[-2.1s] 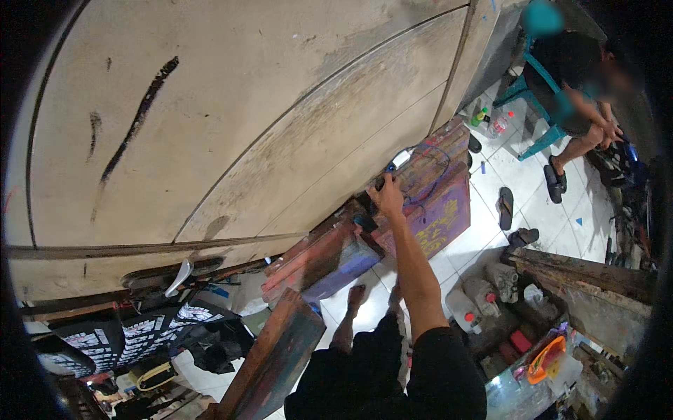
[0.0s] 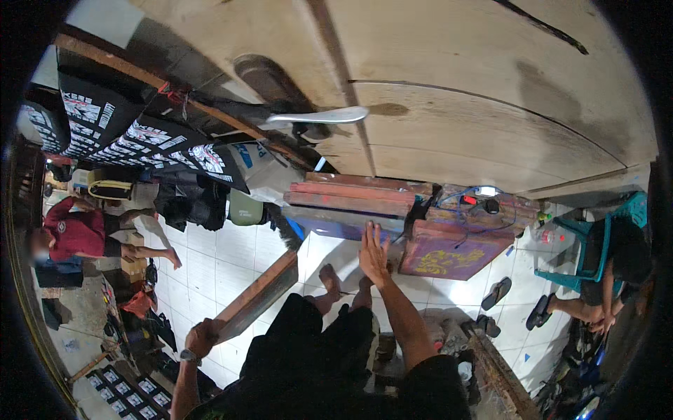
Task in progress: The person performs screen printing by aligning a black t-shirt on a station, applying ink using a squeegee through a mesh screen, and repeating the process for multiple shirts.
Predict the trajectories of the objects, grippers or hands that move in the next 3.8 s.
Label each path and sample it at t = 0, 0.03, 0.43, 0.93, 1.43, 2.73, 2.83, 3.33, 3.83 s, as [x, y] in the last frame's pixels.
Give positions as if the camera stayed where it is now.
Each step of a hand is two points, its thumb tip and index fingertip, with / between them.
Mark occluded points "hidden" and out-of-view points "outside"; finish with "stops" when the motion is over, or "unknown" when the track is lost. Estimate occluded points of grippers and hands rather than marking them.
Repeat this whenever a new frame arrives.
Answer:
wooden screen frame with dark green mesh: [256, 297] [254, 301] [250, 321] [252, 325] [243, 305] [203, 278] [209, 283] [201, 301] [197, 343]
gray-edged screen frame with blue mesh: [343, 226] [339, 230] [324, 250] [326, 271] [330, 234] [327, 230] stops
red-edged screen frame with purple mesh: [347, 205] [347, 205] [347, 205] [326, 248] [321, 219] [213, 227] [213, 227] hidden hidden
left hand: [215, 338]/[209, 329] [213, 344]/[208, 335] [220, 357]/[216, 351] [226, 359]/[220, 353] [213, 340]/[209, 334] [174, 285]/[177, 282] [171, 282]/[176, 279] [173, 295]/[185, 282] [184, 335]/[192, 332]
right hand: [359, 248]/[363, 231] [355, 256]/[358, 239] [356, 256]/[358, 248] [356, 274]/[355, 262] [354, 230]/[353, 217] [296, 280]/[301, 277] [276, 294]/[281, 292] [226, 327]/[228, 325] [178, 330]/[182, 330]

